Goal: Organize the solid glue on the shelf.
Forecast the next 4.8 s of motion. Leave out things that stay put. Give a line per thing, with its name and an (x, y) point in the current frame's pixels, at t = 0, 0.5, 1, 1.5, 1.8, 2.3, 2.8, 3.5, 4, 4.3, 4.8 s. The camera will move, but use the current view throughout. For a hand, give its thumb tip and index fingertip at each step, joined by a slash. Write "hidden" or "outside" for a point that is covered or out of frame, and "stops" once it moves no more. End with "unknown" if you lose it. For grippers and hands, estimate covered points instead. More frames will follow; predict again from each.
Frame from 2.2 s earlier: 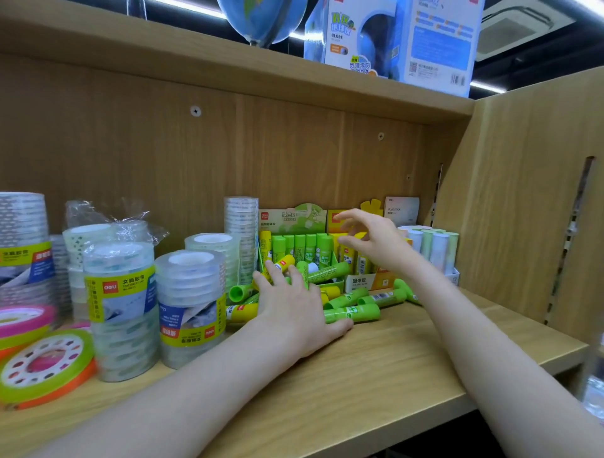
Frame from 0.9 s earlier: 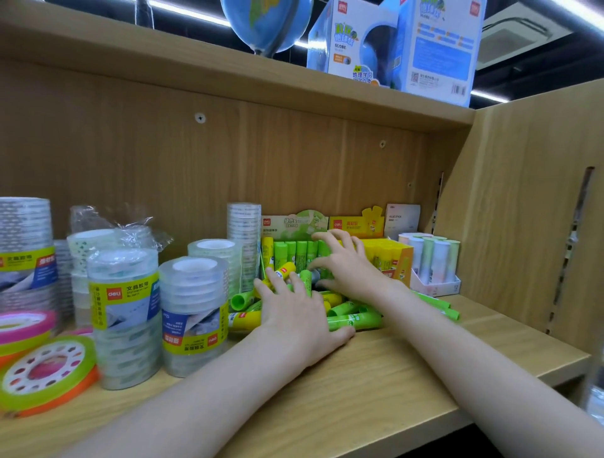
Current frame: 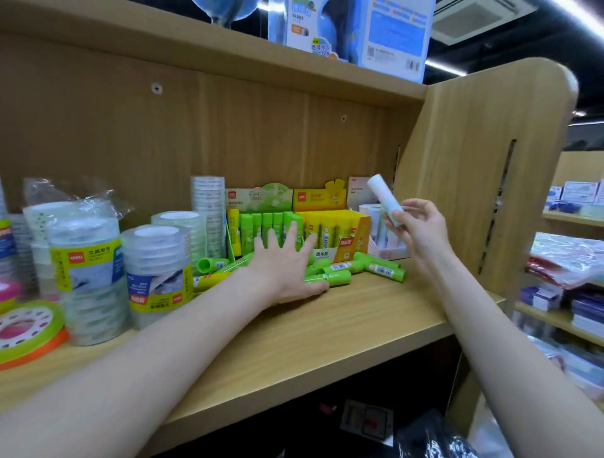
pale blue-white glue stick: (385, 198) (388, 201) (393, 224) (386, 228) (389, 227) (394, 228) stops
green glue stick: (385, 271) (385, 271) (385, 271) (385, 271) (385, 271) (385, 271) (369, 275) (307, 200) (300, 224) (301, 232) (295, 234)
left hand: (330, 283)/(317, 230) (344, 279)/(329, 242) (345, 278)/(329, 242) (344, 278)/(327, 242) (344, 278)/(327, 242) (349, 275)/(334, 254) (312, 288)/(302, 256) (310, 287)/(310, 260) (310, 286)/(310, 260) (310, 287)/(310, 260) (305, 287)/(299, 260)
right hand: (392, 211)/(399, 206) (393, 185)/(399, 179) (386, 212)/(387, 207) (384, 213)/(388, 211) (377, 215)/(381, 209) (401, 237)/(381, 236) (355, 280)/(350, 267) (311, 206)/(317, 201) (294, 230)/(295, 201) (297, 237)/(299, 213) (286, 250)/(280, 239)

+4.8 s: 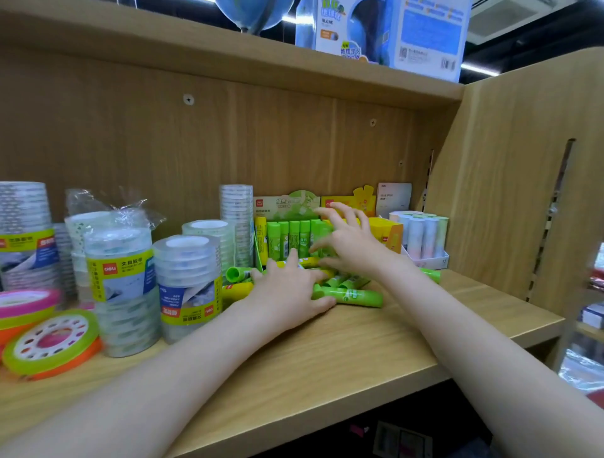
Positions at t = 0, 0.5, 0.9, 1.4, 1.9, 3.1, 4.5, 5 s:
yellow glue stick: (309, 263) (345, 208) (359, 237) (360, 236) hidden hidden hidden hidden
green glue stick: (354, 282) (354, 282) (354, 282) (354, 282) (361, 283) (377, 237) (327, 245) (327, 245)
green glue stick: (337, 280) (337, 280) (337, 280) (337, 280) (337, 280) (337, 280) (352, 256) (315, 205)
left hand: (335, 299)/(328, 269) (336, 297)/(327, 269) (335, 296)/(327, 269) (335, 295)/(327, 269) (331, 295)/(318, 267) (331, 294)/(317, 269) stops
right hand: (315, 259)/(308, 247) (362, 188)/(368, 188) (344, 219)/(352, 217) (351, 223)/(350, 213) (351, 271)/(367, 270) (363, 221)/(366, 211) (358, 265)/(349, 254) (313, 205)/(326, 187)

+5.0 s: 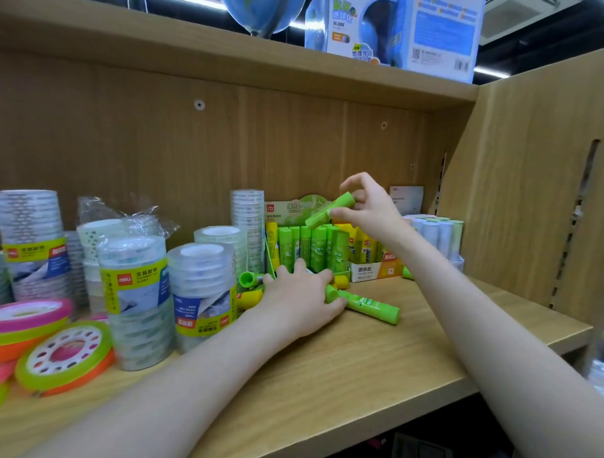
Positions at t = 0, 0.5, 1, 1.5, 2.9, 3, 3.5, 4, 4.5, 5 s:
green glue stick: (329, 211) (322, 248) (326, 250) (326, 250) (326, 250) (326, 250) hidden hidden hidden hidden
green glue stick: (369, 307) (369, 307) (369, 307) (345, 236) (343, 250) (343, 250) hidden hidden hidden hidden
green glue stick: (408, 273) (408, 273) (408, 273) hidden (351, 198) (333, 193) (343, 181) (312, 209) (309, 244) (308, 246)
left hand: (346, 299)/(328, 277) (343, 296)/(313, 269) (342, 298)/(312, 273) (342, 297)/(313, 273) (338, 288)/(299, 255) stops
right hand: (327, 210)/(339, 191) (318, 237)/(326, 221) (355, 234)/(352, 231) (333, 231)/(336, 220) (344, 209)/(355, 207) (334, 199)/(340, 198) (344, 179)/(348, 178) (308, 212)/(313, 187) (305, 231)/(309, 224) (295, 216)/(285, 201)

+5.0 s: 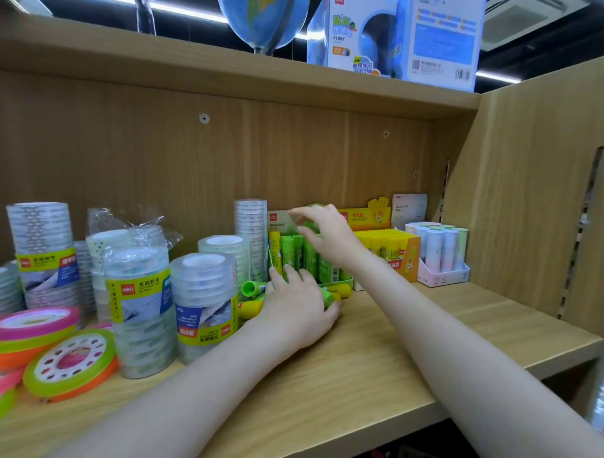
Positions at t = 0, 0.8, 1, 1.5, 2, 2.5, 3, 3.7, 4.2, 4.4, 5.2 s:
yellow glue stick: (275, 250) (327, 207) (327, 215) (320, 241) (386, 231) (391, 254) hidden hidden hidden hidden hidden
yellow glue stick: (338, 291) (338, 291) (338, 291) (338, 291) (338, 291) (338, 291) (338, 291) (383, 246) (383, 253) hidden hidden
yellow glue stick: hidden hidden hidden hidden (335, 300) (335, 300) (335, 300) (335, 300) (335, 300) (335, 300) (356, 238)
left hand: (338, 298)/(301, 263) (336, 299)/(300, 265) (336, 298)/(298, 265) (336, 297)/(298, 262) (340, 298)/(313, 263) (341, 300)/(315, 265) (332, 297)/(305, 268) (331, 299)/(307, 269) (331, 299)/(308, 271) stops
right hand: (297, 225)/(287, 210) (317, 200)/(329, 191) (315, 217)/(323, 208) (315, 236)/(323, 215) (380, 222)/(390, 207) (376, 247)/(382, 236) (357, 257)/(346, 255) (385, 236)/(389, 223) (377, 240)/(368, 221) (342, 293)/(335, 284) (350, 237)/(348, 229)

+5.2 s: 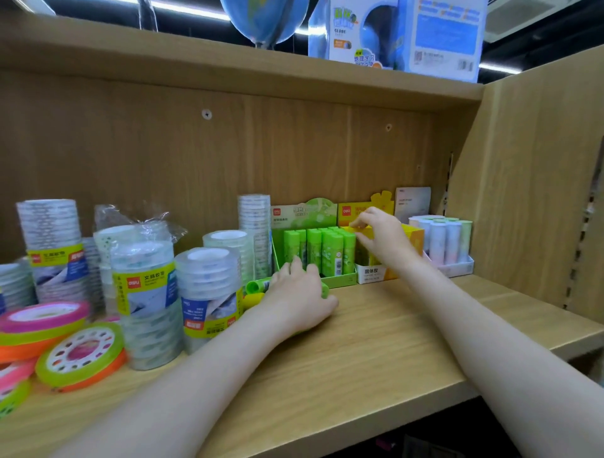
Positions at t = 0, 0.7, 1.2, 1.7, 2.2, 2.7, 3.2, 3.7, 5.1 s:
green glue stick: (323, 290) (323, 290) (356, 290) (338, 241) (330, 251) (335, 255) hidden hidden hidden
green glue stick: hidden hidden (322, 297) (322, 297) (322, 297) (322, 295) (335, 241) (311, 259) (321, 258)
left hand: (332, 293)/(312, 269) (333, 264)/(313, 248) (347, 298)/(316, 284) (331, 305)/(314, 288) (326, 302)/(308, 285) (325, 304)/(303, 288) (323, 302)/(298, 302) (322, 304)/(299, 299) (330, 310)/(306, 281)
right hand: (353, 231)/(351, 223) (351, 276)/(327, 272) (346, 295)/(335, 282) (337, 231)/(348, 215) (320, 235)/(318, 230) (331, 294)/(324, 284) (343, 215)/(343, 210) (315, 259)/(300, 230) (343, 247)/(333, 221)

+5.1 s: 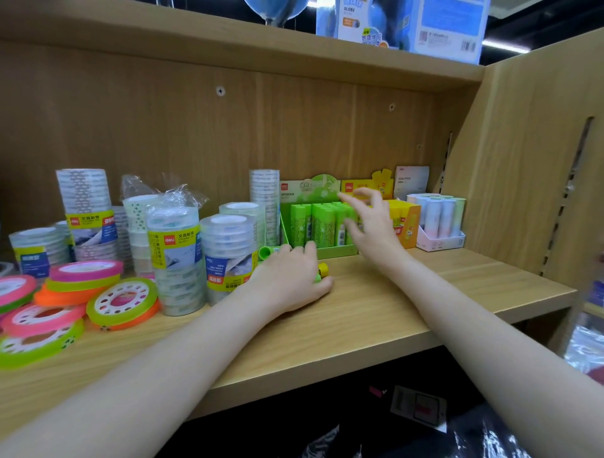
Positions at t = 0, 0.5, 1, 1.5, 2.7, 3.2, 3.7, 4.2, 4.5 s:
yellow glue stick: (322, 270) (327, 265) (354, 240) (369, 238) (370, 217) (368, 214) (364, 217) hidden hidden
left hand: (334, 272)/(312, 248) (334, 272)/(315, 235) (323, 277)/(320, 259) (327, 264)/(323, 254) (326, 270)/(320, 254) (326, 270)/(322, 253) (325, 270)/(322, 252) (319, 267)/(318, 246) (324, 270)/(335, 239)
right hand: (346, 218)/(337, 195) (337, 263)/(335, 251) (358, 234)/(357, 224) (369, 221)/(372, 210) (365, 208)/(363, 200) (367, 211)/(372, 196) (370, 210)/(359, 202) (333, 267)/(325, 265) (332, 270)/(330, 254)

